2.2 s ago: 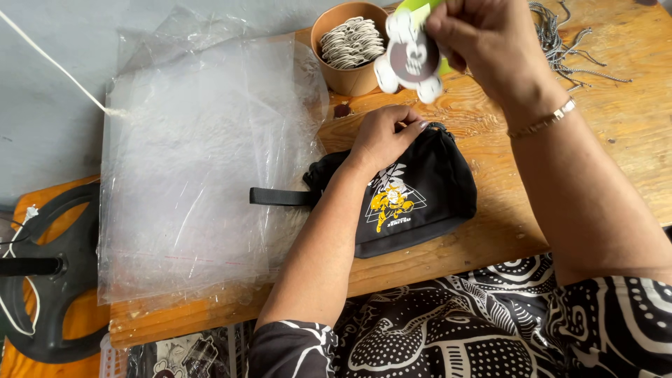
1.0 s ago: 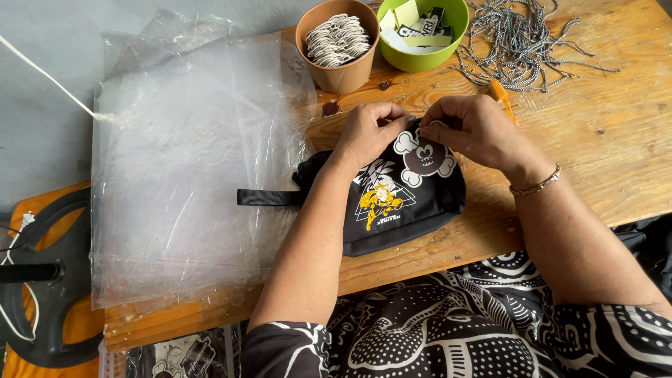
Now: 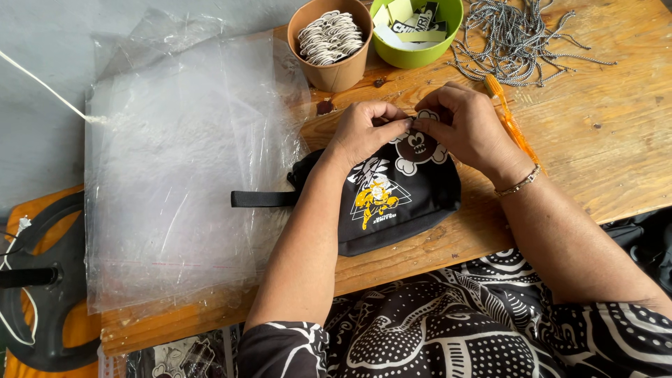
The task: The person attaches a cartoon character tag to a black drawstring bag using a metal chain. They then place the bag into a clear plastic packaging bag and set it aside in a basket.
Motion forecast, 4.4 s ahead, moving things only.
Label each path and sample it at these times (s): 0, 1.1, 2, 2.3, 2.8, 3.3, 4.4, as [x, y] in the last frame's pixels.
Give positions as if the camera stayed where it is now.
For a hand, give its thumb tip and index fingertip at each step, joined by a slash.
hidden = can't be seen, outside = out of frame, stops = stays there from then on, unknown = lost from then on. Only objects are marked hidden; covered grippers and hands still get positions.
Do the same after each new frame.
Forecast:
right hand: [414, 124]/[421, 108] [419, 126]/[422, 113] [420, 124]/[424, 111] [420, 122]/[424, 109] [420, 119]/[426, 104] [418, 123]/[424, 107] [452, 94]/[455, 79]

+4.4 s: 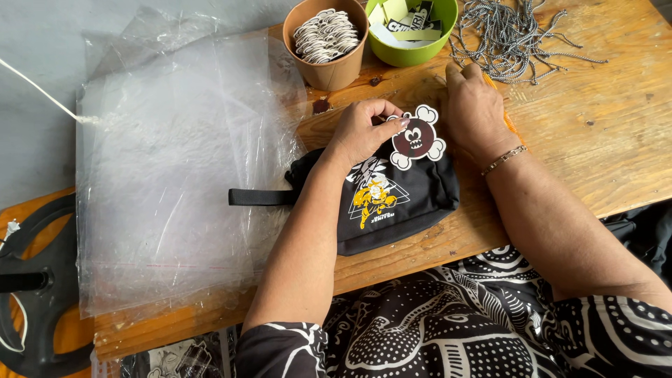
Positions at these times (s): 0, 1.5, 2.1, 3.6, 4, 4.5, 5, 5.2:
skull-and-crossbones cartoon tag: [414, 138] [411, 137] [411, 137] [417, 126] stops
left hand: [408, 122]/[404, 121] [404, 117]/[404, 112] [406, 116]/[411, 109] [408, 115]/[413, 104] [403, 111]/[408, 100] [399, 109]/[407, 97] [407, 114]/[413, 103] [407, 116]/[414, 104]
right hand: [448, 92]/[450, 77] [414, 118]/[418, 115] [412, 116]/[421, 116] [416, 114]/[423, 116] [416, 104]/[417, 109] [416, 107]/[424, 112] stops

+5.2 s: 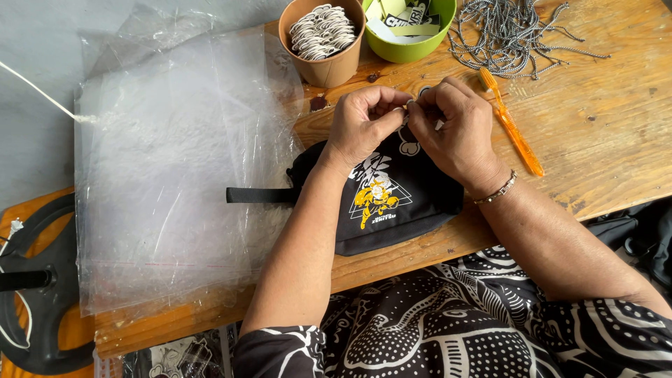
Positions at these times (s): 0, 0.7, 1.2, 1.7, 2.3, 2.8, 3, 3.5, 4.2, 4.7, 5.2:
left hand: [404, 113]/[411, 101] [408, 114]/[416, 101] [408, 113]/[416, 100] [411, 115]/[416, 101] [405, 115]/[411, 99] [409, 118]/[415, 101] [404, 111]/[416, 99] [408, 108]/[417, 95] [402, 108]/[403, 86] [407, 107]/[408, 85] [415, 114]/[416, 97]
right hand: [412, 103]/[422, 112] [414, 102]/[426, 112] [410, 103]/[424, 110] [412, 100]/[421, 105] [413, 99]/[420, 102] [410, 104]/[419, 107] [411, 105]/[420, 108] [413, 102]/[422, 104] [407, 105]/[409, 101] [411, 104]/[414, 101] [411, 103]/[416, 102]

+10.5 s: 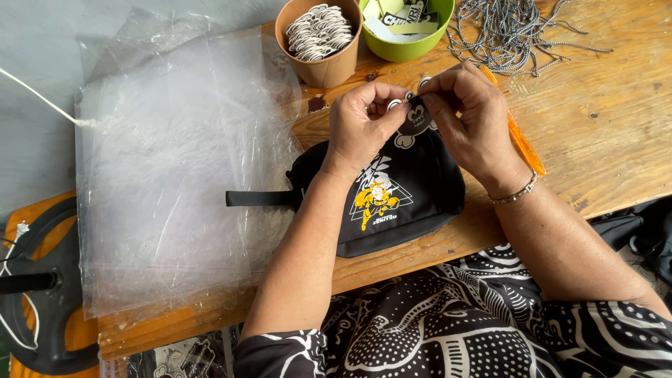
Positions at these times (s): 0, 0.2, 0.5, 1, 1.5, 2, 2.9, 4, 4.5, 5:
left hand: [410, 104]/[407, 97] [407, 110]/[412, 100] [409, 109]/[414, 100] [414, 109]/[416, 103] [417, 110]/[416, 107] [413, 109]/[416, 101] [407, 107]/[407, 99] [411, 111]/[415, 105] [412, 114]/[417, 107] [418, 113]/[421, 105]
right hand: [426, 94]/[423, 92] [418, 100]/[417, 98] [418, 100]/[420, 101] [416, 102]/[428, 100] [414, 103]/[426, 109] [414, 101]/[419, 102] [425, 94]/[425, 93] [425, 103]/[429, 110] [423, 104]/[429, 103] [422, 100]/[426, 93]

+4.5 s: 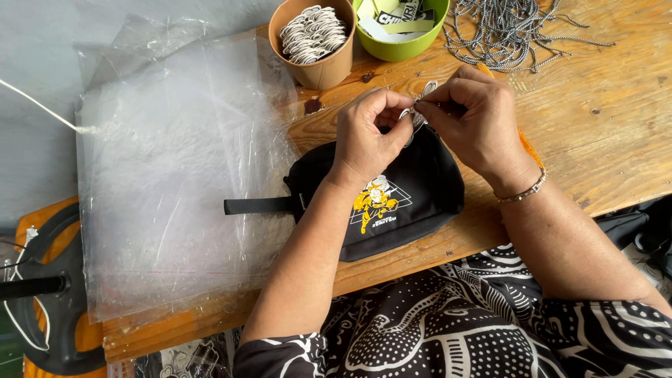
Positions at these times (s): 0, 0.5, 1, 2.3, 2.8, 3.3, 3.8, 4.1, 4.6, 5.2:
skull-and-crossbones cartoon tag: [418, 116] [417, 119] [412, 127] [415, 125] [415, 127] [407, 131] [401, 136] [409, 156] [417, 161] [432, 161]
left hand: [407, 115]/[411, 108] [413, 114]/[416, 107] [404, 104]/[406, 90] [403, 103]/[395, 81] [385, 102]/[372, 81] [353, 98]/[338, 83] [369, 123]/[369, 83] [377, 130]/[391, 89] [387, 115]/[387, 92] [394, 113]/[382, 93]
right hand: [418, 105]/[424, 104] [417, 101]/[421, 94] [409, 108]/[418, 107] [414, 109]/[415, 101] [408, 112]/[413, 102] [401, 129]/[398, 119] [424, 133]/[411, 133] [416, 142]/[409, 136] [415, 111]/[415, 109] [407, 116]/[406, 115]

